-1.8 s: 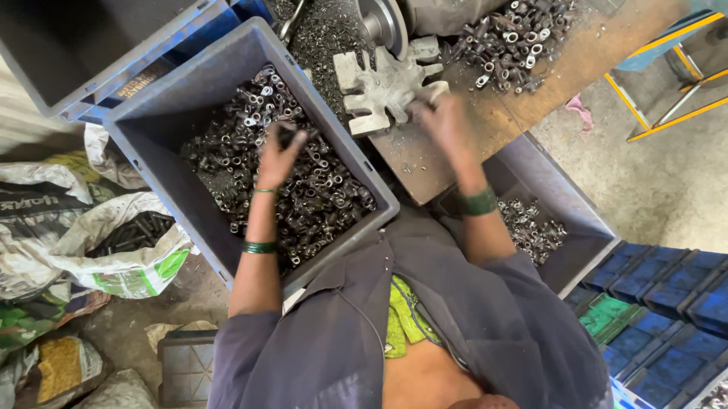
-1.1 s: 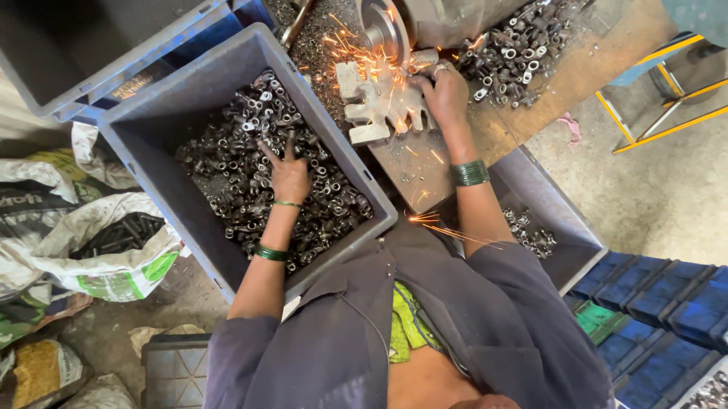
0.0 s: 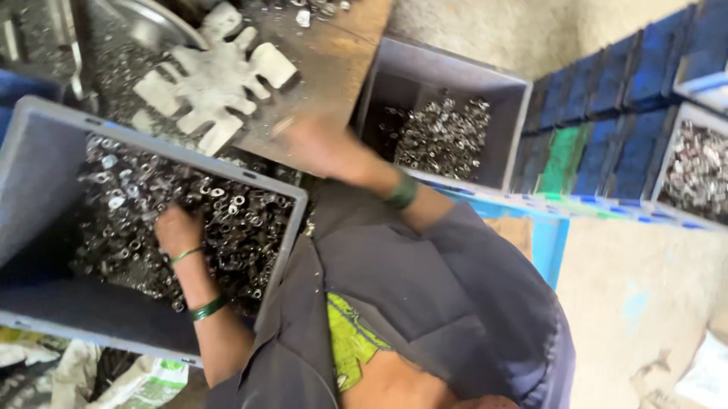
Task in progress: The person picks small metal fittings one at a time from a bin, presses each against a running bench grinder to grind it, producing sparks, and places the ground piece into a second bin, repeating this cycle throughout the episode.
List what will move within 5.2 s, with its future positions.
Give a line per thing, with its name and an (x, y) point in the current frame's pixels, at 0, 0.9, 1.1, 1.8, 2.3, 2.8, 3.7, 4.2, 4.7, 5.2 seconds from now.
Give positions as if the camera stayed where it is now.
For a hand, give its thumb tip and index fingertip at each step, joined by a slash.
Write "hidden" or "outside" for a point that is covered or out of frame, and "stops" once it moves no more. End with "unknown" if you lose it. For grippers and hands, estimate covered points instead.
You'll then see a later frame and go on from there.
small metal fitting: hidden hidden hidden hidden hidden (234, 176) (234, 189) (249, 139) (226, 33) (219, 33)
handful of metal fittings: hidden hidden hidden hidden hidden hidden hidden hidden (182, 189) (206, 180)
left hand: (207, 205)/(181, 210) (221, 192)/(210, 172) (225, 181)/(216, 164) (228, 186)/(183, 173) (211, 183)/(180, 169) (226, 179)/(183, 160) (224, 179)/(185, 151) (237, 170)/(211, 153) (154, 175)/(143, 152) (176, 170)/(174, 159)
right hand: (292, 145)/(284, 139) (223, 190)/(217, 178) (238, 196)/(219, 182) (239, 225)/(237, 222) (254, 229)/(237, 225) (244, 171)/(224, 159) (241, 201)/(232, 181) (260, 144)/(250, 134) (231, 39)/(235, 24) (224, 32)/(226, 15)

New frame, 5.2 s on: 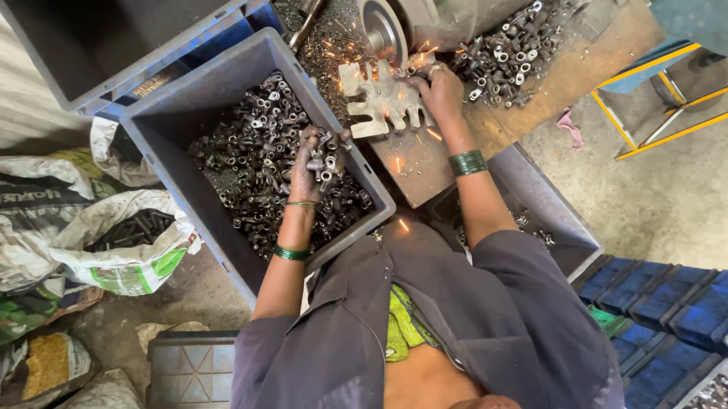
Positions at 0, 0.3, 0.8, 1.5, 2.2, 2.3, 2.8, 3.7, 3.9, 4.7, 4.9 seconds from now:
small metal fitting: hidden hidden hidden (402, 125) (412, 80) (409, 77) (402, 78) hidden hidden hidden hidden
small metal fitting: hidden hidden hidden hidden hidden hidden hidden hidden (363, 160) (407, 78) (406, 75)
handful of metal fittings: (324, 157) (320, 162) (321, 165) (326, 167) (314, 162) (312, 163) (316, 161) (331, 163) (340, 164) (321, 165) (323, 162)
left hand: (312, 137)/(316, 129) (308, 142)/(311, 132) (311, 147)/(316, 137) (321, 146)/(331, 129) (299, 138)/(313, 135) (297, 139)/(314, 134) (300, 137)/(315, 136) (316, 142)/(330, 138) (339, 151)/(348, 145) (305, 141)/(321, 132) (313, 145)/(322, 132)
right hand: (408, 75)/(417, 66) (407, 82)/(419, 78) (466, 129)/(476, 120) (408, 100)/(402, 100) (413, 88)/(421, 79) (413, 84)/(422, 74) (407, 80)/(419, 71) (486, 137)/(494, 129) (380, 159)/(378, 161) (410, 79)/(419, 72) (408, 78)/(417, 72)

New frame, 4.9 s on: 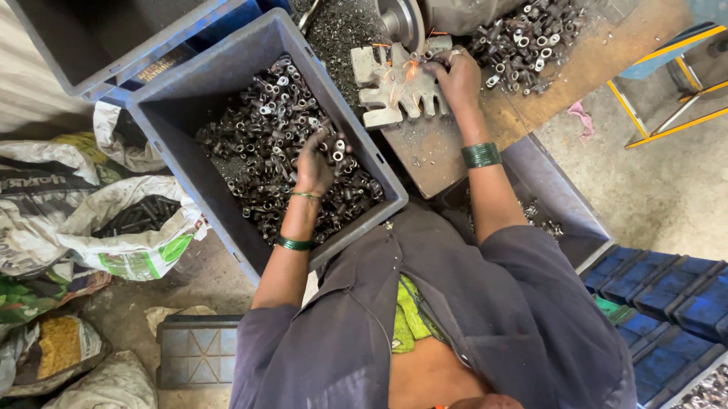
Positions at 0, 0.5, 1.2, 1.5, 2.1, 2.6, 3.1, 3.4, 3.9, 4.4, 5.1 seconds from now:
small metal fitting: hidden hidden (372, 148) (358, 147) (425, 62) (421, 60) (458, 83) hidden hidden hidden hidden
small metal fitting: hidden hidden hidden hidden hidden hidden hidden (370, 159) (423, 74) (420, 58) (421, 62)
handful of metal fittings: (333, 149) (335, 144) (339, 147) (336, 147) (336, 153) (332, 148) (330, 138) (346, 158) hidden hidden hidden
left hand: (323, 131)/(332, 118) (322, 127)/(327, 119) (355, 148)/(355, 136) (358, 145)/(357, 145) (331, 134)/(331, 117) (329, 132)/(329, 117) (346, 140)/(339, 129) (367, 170)/(363, 157) (309, 122)/(314, 125) (314, 127)/(313, 118) (315, 121)/(315, 115)
right hand: (422, 62)/(432, 55) (422, 65)/(435, 63) (416, 147)/(417, 133) (368, 161)/(370, 140) (422, 67)/(431, 64) (419, 62)/(432, 56) (459, 98)/(469, 88) (422, 153)/(420, 140) (424, 83)/(428, 75) (422, 63)/(430, 56) (417, 65)/(429, 64)

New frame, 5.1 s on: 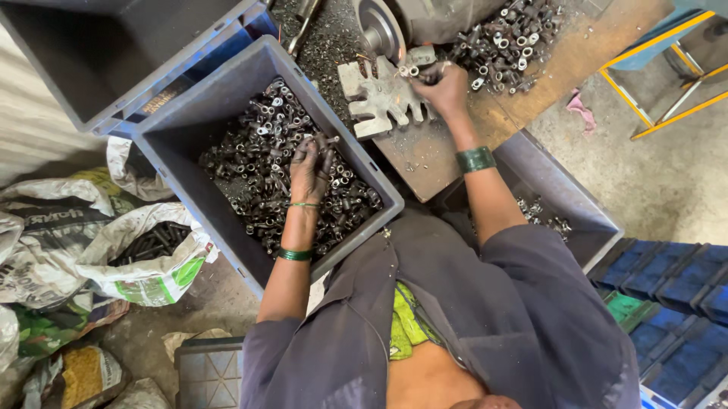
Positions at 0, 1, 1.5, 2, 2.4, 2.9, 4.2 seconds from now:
small metal fitting: hidden (427, 72) (412, 76) (407, 69) (420, 77) hidden hidden
small metal fitting: hidden hidden hidden hidden hidden (380, 162) (426, 88)
left hand: (311, 138)/(311, 132) (338, 145)/(331, 142) (356, 187)/(338, 154) (350, 185)/(348, 164) (350, 179)/(346, 162) (383, 166)/(382, 160) (304, 99)/(298, 93)
right hand: (406, 74)/(418, 73) (429, 81)/(437, 74) (414, 83)/(419, 77) (411, 72)/(418, 66) (416, 78)/(424, 70) (433, 159)/(429, 143) (427, 92)/(433, 75)

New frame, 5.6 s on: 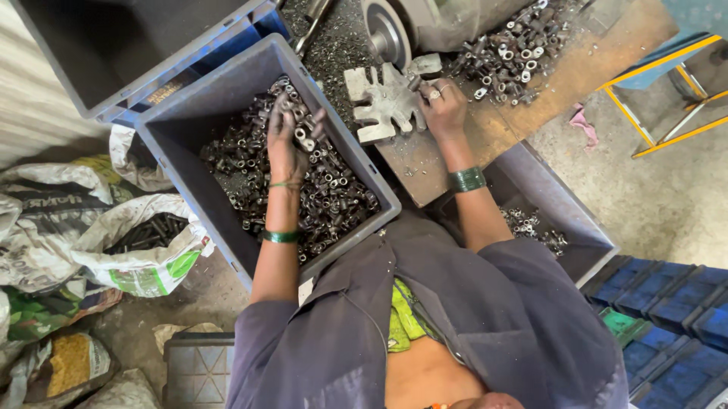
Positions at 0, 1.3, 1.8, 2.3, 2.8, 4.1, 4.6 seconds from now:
small metal fitting: hidden (372, 156) (415, 89) (410, 73) (430, 86) hidden hidden
handful of metal fittings: (304, 133) (342, 159) (336, 161) (329, 161) (328, 151) hidden hidden
left hand: (286, 111)/(285, 92) (358, 152)/(358, 156) (326, 139)/(333, 133) (332, 154)/(328, 129) (334, 142)/(330, 126) (289, 95)/(268, 88) (299, 107)/(265, 90)
right hand: (416, 93)/(423, 85) (466, 167)/(473, 151) (418, 97)/(427, 90) (414, 78)/(421, 70) (424, 86)/(432, 82) (413, 86)/(420, 79) (405, 82)/(413, 71)

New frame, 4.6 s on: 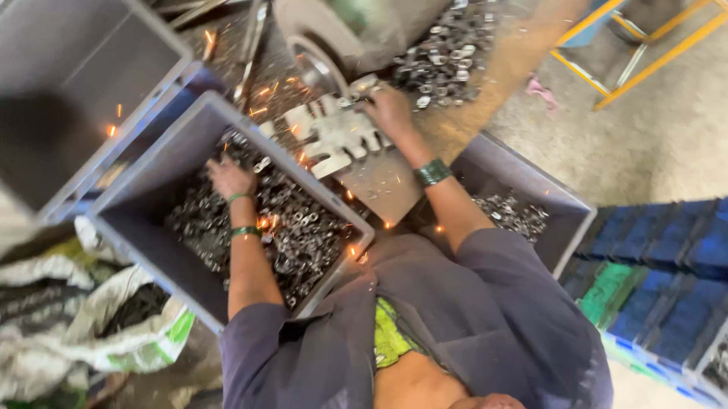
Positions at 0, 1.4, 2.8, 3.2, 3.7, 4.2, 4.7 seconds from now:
small metal fitting: (351, 101) (544, 229) hidden hidden hidden hidden hidden
small metal fitting: hidden hidden hidden hidden (287, 178) (299, 188) (349, 140)
handful of metal fittings: hidden (228, 153) (258, 196) (268, 189) (289, 206) (296, 213) (277, 204)
left hand: (254, 151)/(216, 142) (247, 151)/(207, 141) (251, 178)/(258, 181) (273, 173)/(279, 170) (265, 183)/(283, 177) (281, 181)/(290, 174) (264, 186)/(270, 176)
right hand: (351, 106)/(356, 93) (534, 226)/(545, 226) (263, 197)/(259, 176) (284, 196)/(284, 173) (297, 178)/(296, 163) (310, 197)/(311, 179) (355, 149)/(359, 138)

